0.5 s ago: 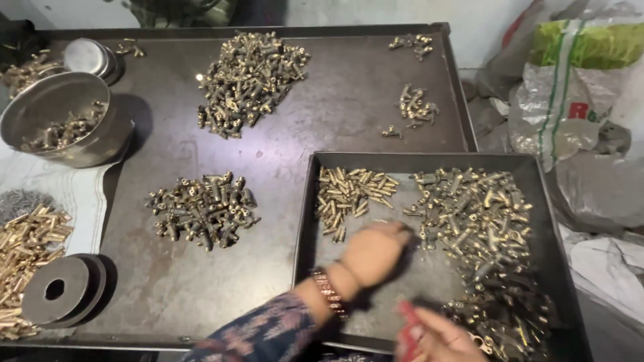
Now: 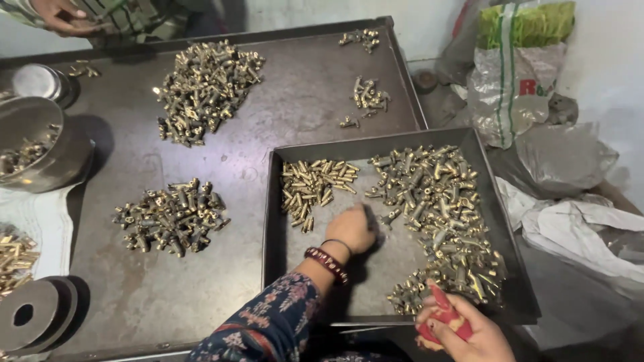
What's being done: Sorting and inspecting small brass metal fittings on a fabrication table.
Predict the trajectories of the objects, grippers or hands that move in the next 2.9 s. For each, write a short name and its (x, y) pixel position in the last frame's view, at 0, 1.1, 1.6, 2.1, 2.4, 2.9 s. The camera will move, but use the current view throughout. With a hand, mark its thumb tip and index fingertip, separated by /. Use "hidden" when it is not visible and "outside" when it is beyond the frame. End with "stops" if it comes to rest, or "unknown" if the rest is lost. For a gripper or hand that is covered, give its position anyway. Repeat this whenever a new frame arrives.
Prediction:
red-handled pliers: (445, 318) (331, 307) (326, 305) (378, 252) (370, 220) (345, 259)
small dark grey pad: (369, 218) (306, 250) (292, 257) (282, 301) (321, 263) (310, 252)
left hand: (371, 230)/(360, 214) (310, 247)/(334, 231) (295, 248)/(308, 236) (268, 309)/(279, 292) (314, 270)/(317, 260) (315, 248)/(326, 239)
right hand: (432, 322)/(425, 293) (313, 334)/(303, 302) (311, 325)/(310, 326) (371, 264)/(372, 261) (380, 219)/(384, 221) (334, 268)/(332, 254)

